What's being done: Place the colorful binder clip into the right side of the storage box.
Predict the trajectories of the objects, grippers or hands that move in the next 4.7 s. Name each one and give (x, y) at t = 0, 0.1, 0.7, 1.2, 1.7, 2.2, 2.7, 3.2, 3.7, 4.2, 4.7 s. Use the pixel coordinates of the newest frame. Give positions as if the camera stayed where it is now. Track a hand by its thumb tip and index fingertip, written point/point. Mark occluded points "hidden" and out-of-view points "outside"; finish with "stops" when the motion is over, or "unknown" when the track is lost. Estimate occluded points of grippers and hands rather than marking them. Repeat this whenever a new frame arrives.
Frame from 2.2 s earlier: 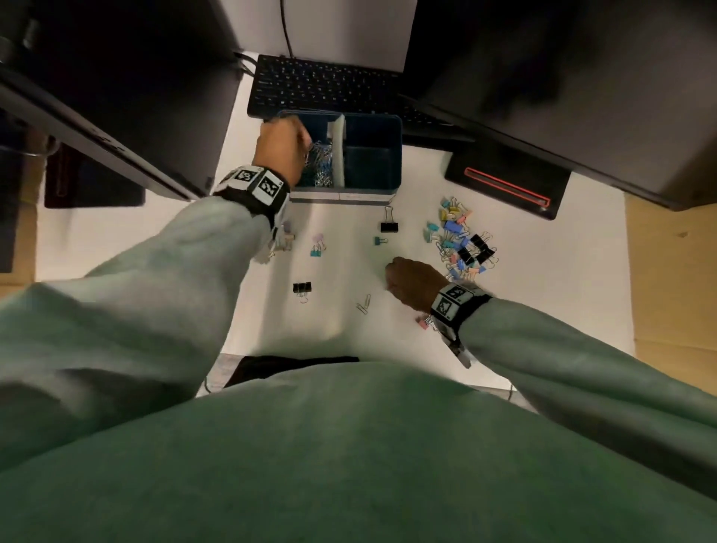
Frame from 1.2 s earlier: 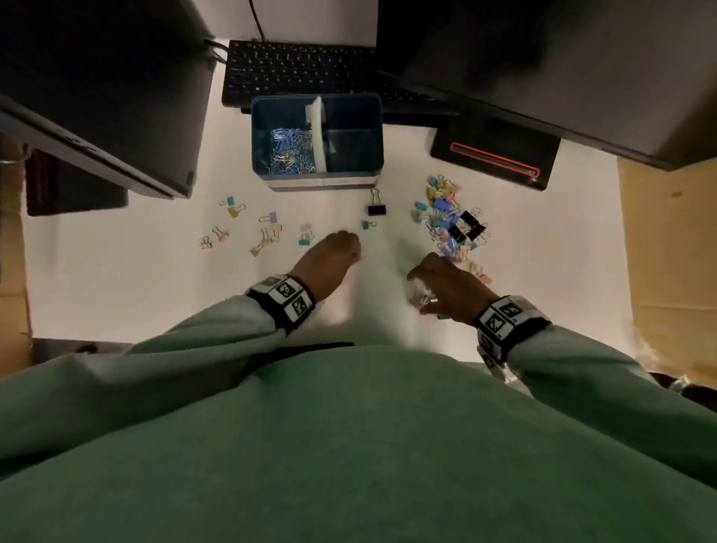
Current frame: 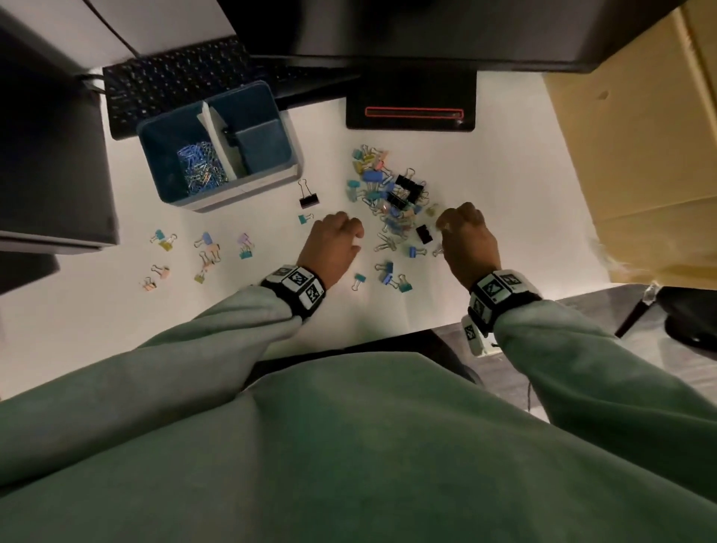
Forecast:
left hand: (351, 253)/(353, 240) (374, 254)/(373, 236) (328, 253)/(342, 246) (303, 242)/(308, 245) (157, 170)/(170, 160) (357, 279)/(347, 262) (365, 257)/(369, 238) (383, 257)/(382, 241) (370, 247)/(365, 247) (188, 179)/(195, 180) (352, 205)/(353, 195)
right hand: (448, 236)/(443, 227) (421, 237)/(427, 226) (383, 253)/(398, 232) (378, 235)/(379, 238) (195, 163)/(199, 168) (394, 271)/(400, 249) (386, 286)/(385, 266) (426, 266)/(431, 258) (422, 261)/(428, 258) (385, 206)/(389, 190) (424, 197)/(415, 194)

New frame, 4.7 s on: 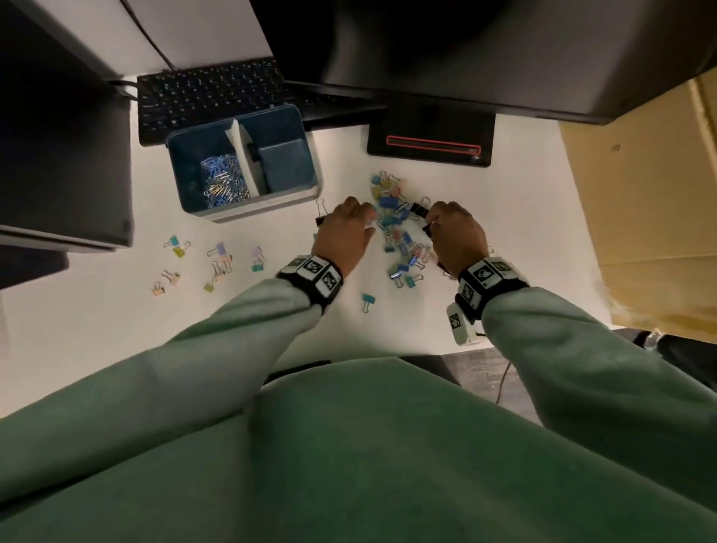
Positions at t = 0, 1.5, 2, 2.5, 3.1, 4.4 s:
large blue binder clip: (388, 202) (365, 219) (358, 210) (347, 237) stops
left hand: (368, 230)/(369, 219) (356, 215)/(354, 214) (358, 214)/(356, 209) (332, 222)/(341, 223) (368, 232)/(374, 229) (285, 193)/(294, 189)
right hand: (438, 227)/(429, 223) (413, 202)/(423, 207) (406, 200)/(411, 201) (385, 211)/(387, 210) (432, 222)/(435, 230) (339, 204)/(330, 202)

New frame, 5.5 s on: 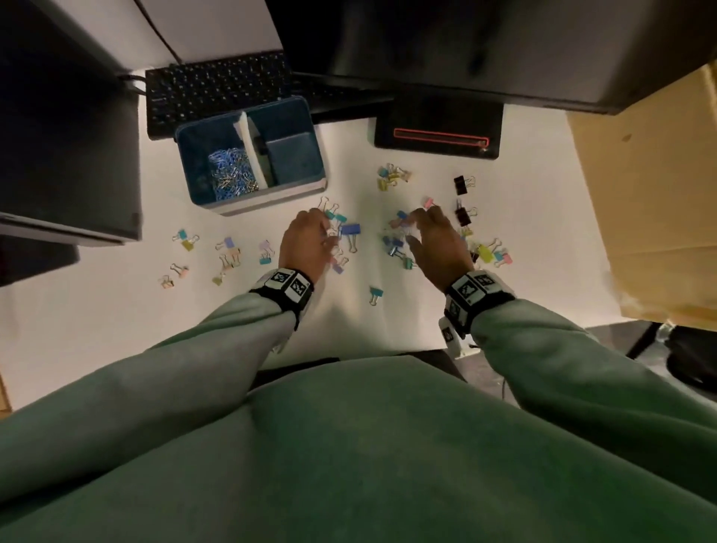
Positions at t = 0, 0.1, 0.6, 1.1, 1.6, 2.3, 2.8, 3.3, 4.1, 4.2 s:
black binder clip: (463, 216) (458, 216) (434, 215) (433, 213) (433, 213) hidden hidden hidden hidden hidden
lime green binder clip: (485, 253) (485, 253) (485, 253) (485, 253) hidden hidden hidden hidden (456, 248) (459, 247)
left hand: (332, 242)/(330, 229) (331, 238)/(333, 231) (306, 191)/(307, 194) (379, 230)/(389, 215) (395, 241)/(403, 231) (369, 215)/(376, 197) (352, 241)/(366, 228) (338, 259)/(310, 237) (384, 277)/(402, 254) (379, 272)/(395, 247)
right hand: (410, 240)/(409, 220) (438, 229)/(447, 211) (426, 238)/(442, 202) (467, 263)/(506, 236) (445, 223)/(455, 207) (434, 200)/(439, 194) (441, 203)/(434, 200) (234, 161)/(230, 144) (431, 262)/(456, 237) (448, 259)/(461, 236)

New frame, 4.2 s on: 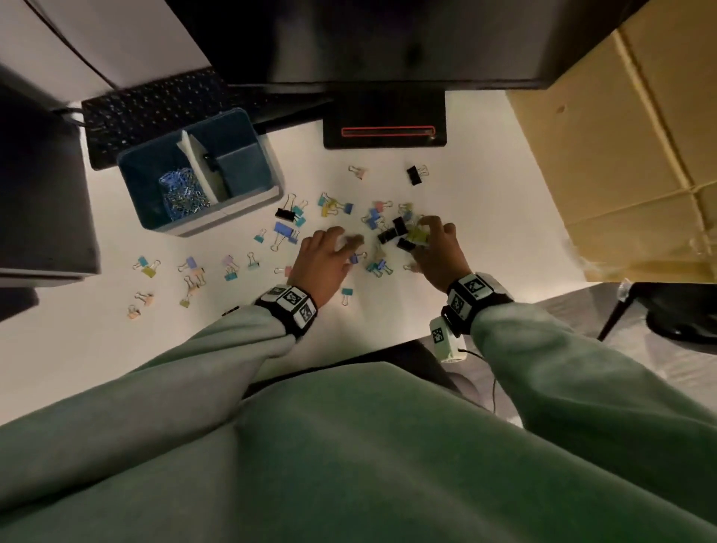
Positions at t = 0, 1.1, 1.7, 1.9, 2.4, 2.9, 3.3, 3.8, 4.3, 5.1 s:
black binder clip: (285, 214) (285, 214) (285, 214) (279, 203) (266, 179) hidden hidden hidden hidden hidden
lime green binder clip: (417, 235) hidden hidden hidden (252, 172) stops
left hand: (345, 271)/(357, 244) (337, 254)/(333, 234) (318, 249)/(321, 241) (249, 198)/(252, 188) (287, 194)/(286, 173) (343, 252)/(332, 224) (329, 241)/(328, 235) (275, 228)/(282, 219) (277, 210)/(260, 177) (297, 266)/(296, 254)
right hand: (411, 249)/(420, 224) (361, 254)/(365, 217) (342, 205)/(346, 202) (257, 159)/(261, 156) (355, 151)/(364, 138) (343, 251)/(350, 212) (362, 230)/(361, 220) (222, 155)/(218, 147) (332, 247)/(323, 192) (309, 207)/(298, 212)

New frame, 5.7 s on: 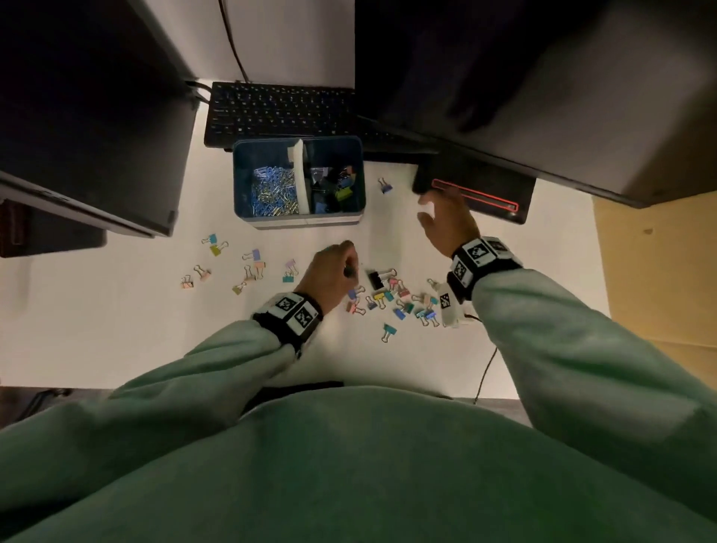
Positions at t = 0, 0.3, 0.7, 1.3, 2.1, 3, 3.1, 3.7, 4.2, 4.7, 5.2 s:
blue divided storage box: (299, 181) (299, 181) (299, 181) (299, 181) (299, 181) (299, 181) (299, 181) (299, 181) (299, 181) (302, 196) (300, 184)
left hand: (354, 277)/(353, 270) (339, 188)/(334, 172) (328, 278)/(328, 248) (324, 282)/(329, 267) (406, 244)/(411, 214) (378, 319)/(381, 281) (382, 292)/(376, 281) (360, 292)/(360, 284) (348, 216)/(350, 191) (344, 272)/(355, 241) (363, 327)/(352, 285)
right hand: (422, 214)/(420, 203) (378, 281)/(381, 245) (369, 299)/(372, 280) (361, 292)/(359, 263) (476, 275)/(495, 256) (387, 305)/(396, 288) (386, 302)/(393, 289) (340, 189)/(351, 174) (387, 318)/(393, 274) (379, 316)/(375, 295) (377, 246)/(382, 239)

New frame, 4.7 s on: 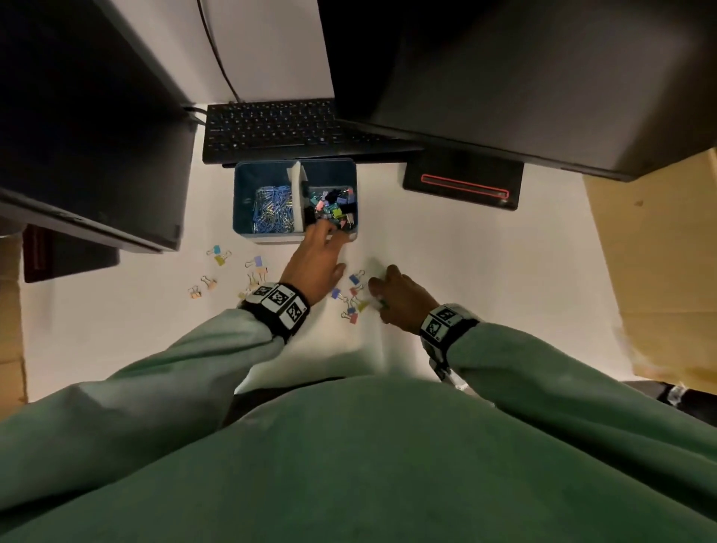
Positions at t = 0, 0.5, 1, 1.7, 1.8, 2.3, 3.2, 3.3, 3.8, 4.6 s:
left hand: (341, 269)/(349, 238) (364, 322)/(351, 282) (344, 301)/(343, 293) (334, 297)/(340, 289) (337, 279)/(338, 270) (329, 235)/(335, 228) (359, 291)/(348, 274) (356, 293)/(348, 276) (342, 241)/(333, 243) (357, 294)/(352, 287)
right hand: (380, 310)/(375, 290) (369, 240)/(373, 233) (360, 257)/(360, 236) (373, 269)/(376, 265) (357, 235)/(361, 233) (376, 278)/(378, 247) (376, 292)/(376, 278) (378, 288)/(380, 280) (357, 236)/(367, 216) (469, 302)/(461, 294)

